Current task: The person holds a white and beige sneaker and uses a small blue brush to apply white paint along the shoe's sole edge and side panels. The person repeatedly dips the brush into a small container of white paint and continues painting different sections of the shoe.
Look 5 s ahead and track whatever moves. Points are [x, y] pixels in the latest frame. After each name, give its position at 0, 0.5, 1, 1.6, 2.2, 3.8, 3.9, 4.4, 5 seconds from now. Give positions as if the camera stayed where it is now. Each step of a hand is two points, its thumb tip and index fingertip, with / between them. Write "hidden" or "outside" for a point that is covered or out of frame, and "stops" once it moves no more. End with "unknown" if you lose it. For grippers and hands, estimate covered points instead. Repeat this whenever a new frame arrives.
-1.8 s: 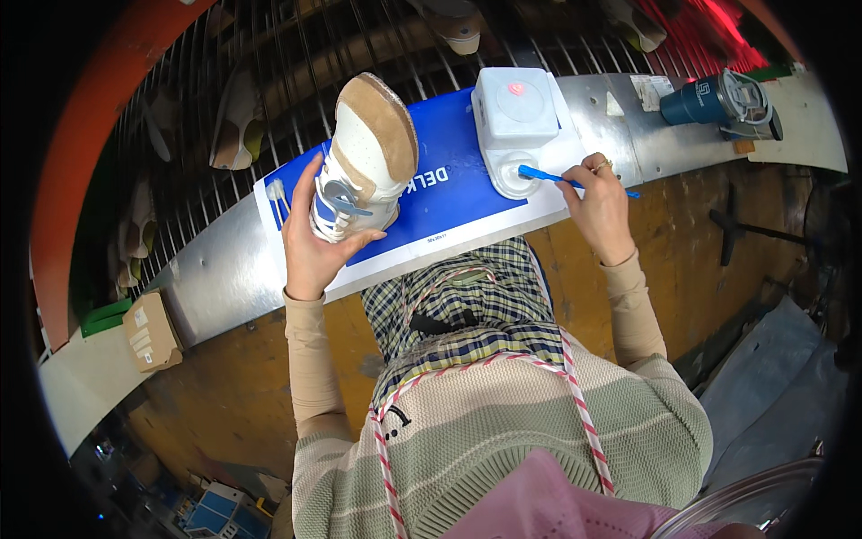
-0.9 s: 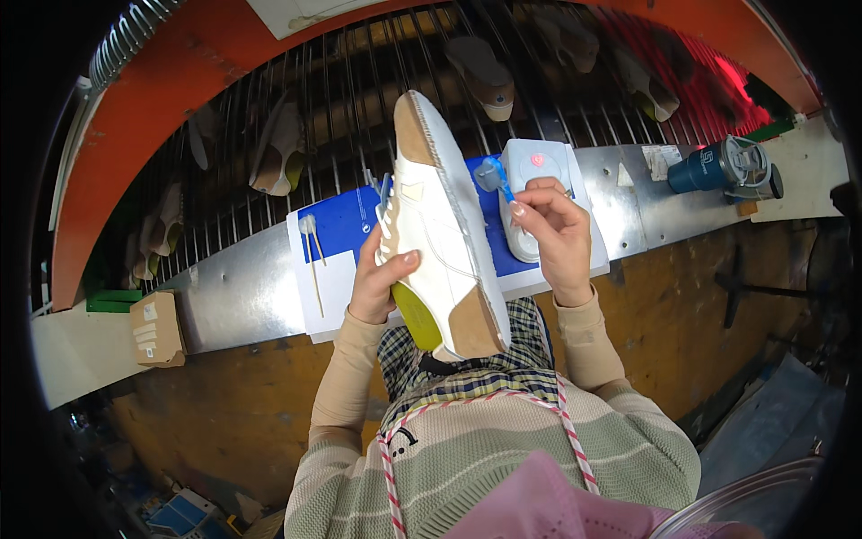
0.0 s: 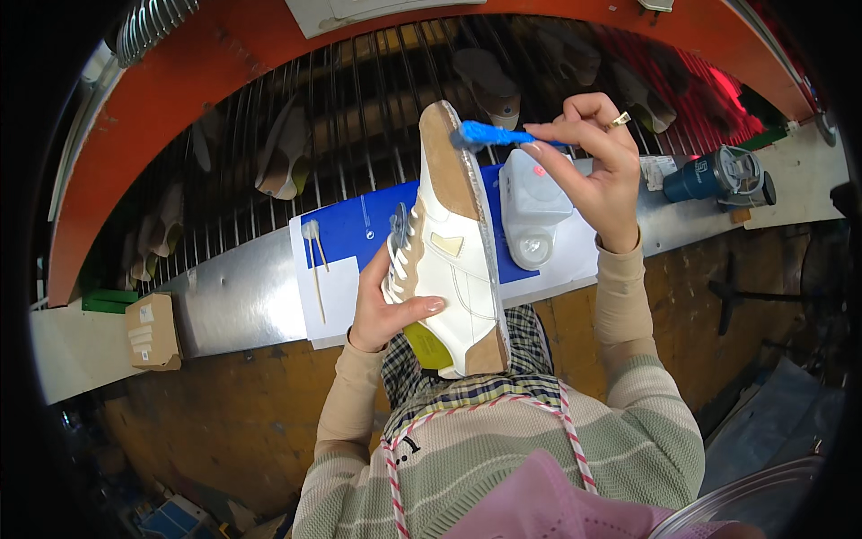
white and beige sneaker: [451, 245] [445, 234] [451, 240] [450, 240] [460, 243] [419, 255] [421, 255] [437, 255] [442, 250]
small blue brush: [519, 137] [524, 203] [519, 181] [530, 189] [524, 144] [558, 254] [558, 254] [550, 260] [523, 235]
left hand: [441, 303]/[417, 229] [418, 265]/[407, 210] [424, 270]/[411, 216] [417, 270]/[404, 213] [429, 275]/[413, 217] [366, 255]/[386, 228] [370, 254]/[389, 227] [396, 247]/[400, 219] [399, 252]/[402, 217]
right hand: [531, 148]/[536, 127] [530, 227]/[532, 207] [527, 197]/[536, 176] [547, 196]/[551, 177] [540, 160]/[552, 141] [559, 258]/[564, 255] [559, 258]/[565, 255] [555, 256]/[547, 263] [533, 249]/[539, 231]

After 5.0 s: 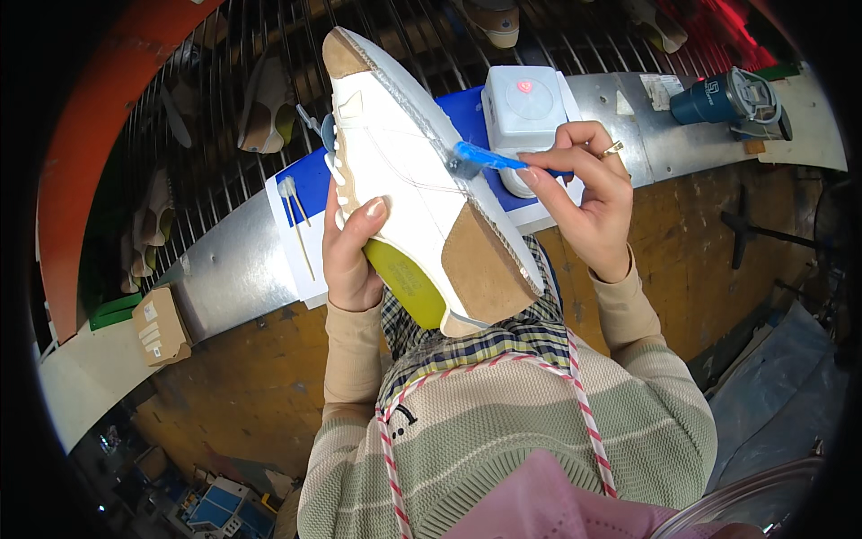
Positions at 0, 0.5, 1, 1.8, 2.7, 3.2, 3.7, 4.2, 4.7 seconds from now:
white and beige sneaker: [418, 189] [417, 192] [411, 188] [418, 198] [445, 218] [397, 267] [387, 303] [371, 206] [376, 203]
small blue brush: [509, 163] [511, 150] [554, 211] [514, 171] [532, 193] [427, 221] [390, 241] [420, 256] [414, 232]
left hand: [365, 200]/[369, 158] [374, 217]/[362, 157] [358, 199]/[356, 154] [363, 198]/[366, 159] [390, 187]/[442, 175] [386, 214]/[457, 196] [394, 262]/[464, 248] [340, 190]/[392, 161] [337, 181]/[371, 154]
right hand: [522, 179]/[527, 157] [528, 163]/[532, 138] [565, 224]/[565, 204] [536, 180]/[538, 155] [562, 193]/[545, 146] [453, 188]/[428, 157] [422, 226]/[382, 199] [461, 243]/[452, 211] [438, 229]/[432, 208]

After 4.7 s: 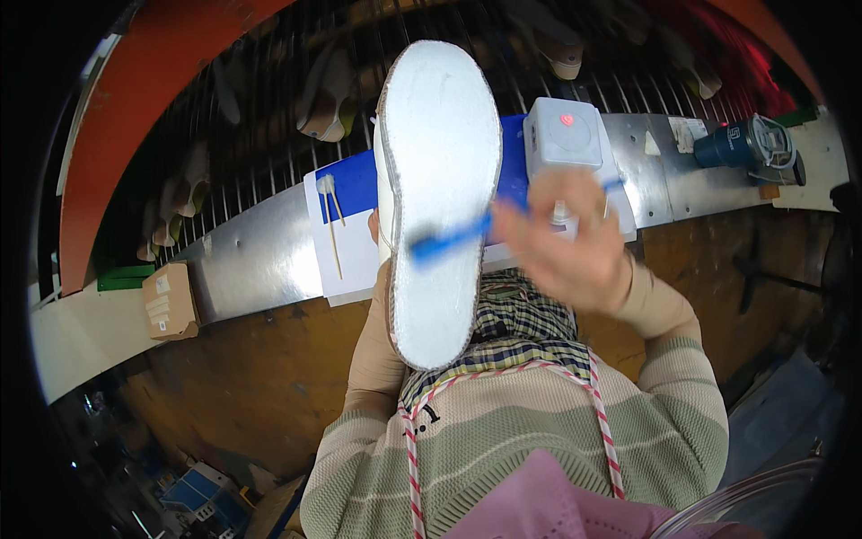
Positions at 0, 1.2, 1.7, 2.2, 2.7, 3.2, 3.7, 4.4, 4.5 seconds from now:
white and beige sneaker: [435, 202] [445, 81] [422, 27] [419, 14] stops
small blue brush: [482, 226] [543, 83] [543, 89] [589, 115] [563, 207] [563, 196] [580, 173] [557, 175] [550, 177]
left hand: [390, 179]/[429, 159] [437, 103]/[462, 92] [417, 18]/[421, 7] [474, 117]/[481, 101] [486, 153]/[482, 155] [491, 176]/[492, 164] [527, 189]/[525, 178] [386, 145]/[365, 123] [368, 105]/[348, 85]
right hand: [503, 227]/[504, 206] [547, 87]/[548, 83] [545, 87]/[546, 85] [560, 98]/[535, 79] [574, 158]/[522, 119] [603, 153]/[519, 124] [543, 169]/[513, 135] [504, 189]/[501, 175] [498, 193]/[495, 182]

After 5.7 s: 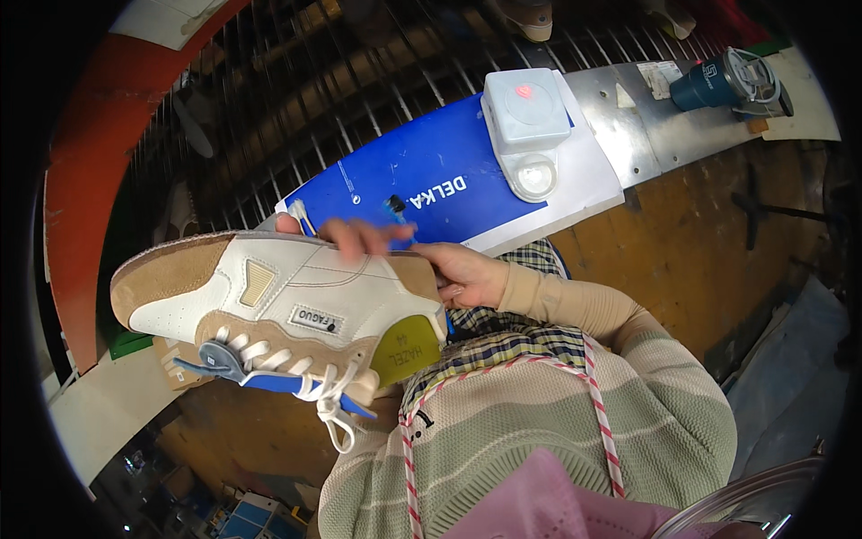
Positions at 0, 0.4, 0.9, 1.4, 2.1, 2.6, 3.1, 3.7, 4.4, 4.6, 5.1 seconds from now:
white and beige sneaker: [283, 303] [350, 250] [334, 241] [366, 260] [355, 260] [362, 260] [353, 257] [360, 252] [377, 252] [378, 249] [370, 251]
small blue brush: [403, 222] [484, 156] [547, 151] [431, 149] [429, 195] [433, 209] [420, 191] [409, 202] [438, 193] [422, 211] [453, 232]
left hand: [269, 318]/[277, 199] [355, 297]/[342, 236] [345, 279]/[344, 234] [346, 230]/[353, 200] [333, 242]/[332, 206] [328, 254]/[323, 216] [314, 272]/[304, 231] [344, 244]/[336, 208] [365, 244]/[352, 203] [360, 247]/[351, 207] [342, 248]/[346, 207]
right hand: [402, 244]/[393, 261] [447, 179]/[439, 174] [552, 165]/[547, 141] [425, 167]/[417, 161] [441, 204]/[427, 193] [450, 223]/[437, 203] [431, 197]/[418, 189] [429, 208]/[413, 194] [452, 195]/[455, 196] [434, 217]/[443, 223] [462, 246]/[462, 253]

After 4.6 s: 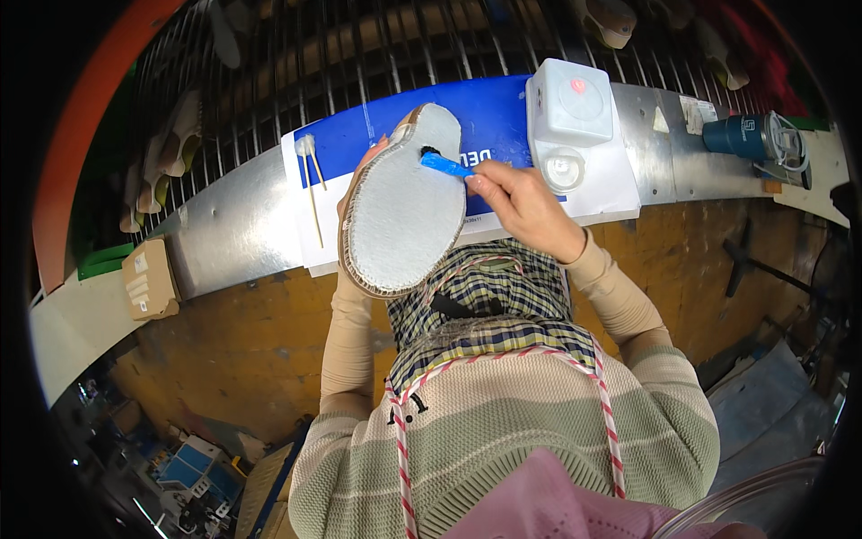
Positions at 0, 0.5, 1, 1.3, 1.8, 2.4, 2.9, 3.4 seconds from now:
white and beige sneaker: [403, 199] [393, 199] [415, 206] [391, 192] [373, 189] [362, 179] [357, 182] [348, 183]
small blue brush: [461, 171] [495, 199] [501, 187] [496, 152] [465, 230] [448, 179] [478, 176] [439, 152]
left hand: [388, 192]/[386, 148] [369, 187]/[379, 147] [406, 189]/[396, 144] [390, 194]/[378, 151] [384, 192]/[372, 155] [374, 197]/[363, 169] [373, 202]/[362, 176] [373, 206]/[364, 182]
right hand: [474, 180]/[477, 189] [502, 216]/[497, 223] [527, 190]/[495, 182] [512, 158]/[499, 156] [483, 242]/[470, 239] [454, 201]/[449, 203] [488, 164]/[458, 192] [449, 160]/[445, 183]

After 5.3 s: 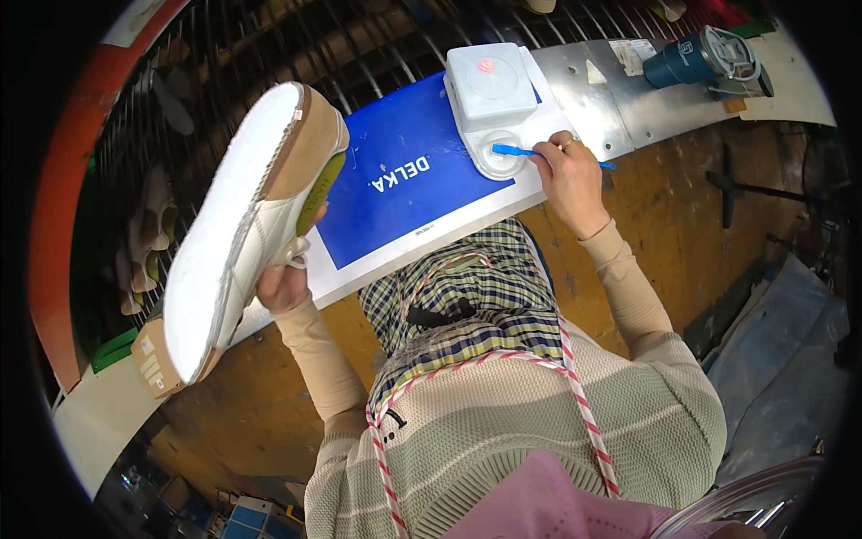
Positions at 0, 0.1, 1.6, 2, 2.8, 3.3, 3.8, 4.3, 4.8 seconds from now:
white and beige sneaker: [253, 222] [233, 238] [322, 185] [323, 188] [315, 188] [305, 167] [324, 180] [316, 176] [320, 172]
small blue brush: [536, 154] [533, 161] [391, 17] [404, 41] [410, 97] [412, 115] [406, 75] [428, 111] [434, 152]
left hand: [275, 263]/[258, 211] [263, 275]/[232, 222] [334, 203]/[336, 197] [336, 206]/[337, 201] [326, 207]/[317, 204] [311, 178]/[285, 159] [330, 193]/[318, 174] [325, 185]/[306, 167] [334, 178]/[297, 150]
right hand: [539, 161]/[542, 155] [534, 165]/[537, 159] [411, 36]/[413, 16] [422, 54]/[423, 28] [434, 94]/[423, 60] [425, 142]/[420, 124] [429, 91]/[435, 63] [455, 119]/[453, 90] [433, 170]/[431, 136]

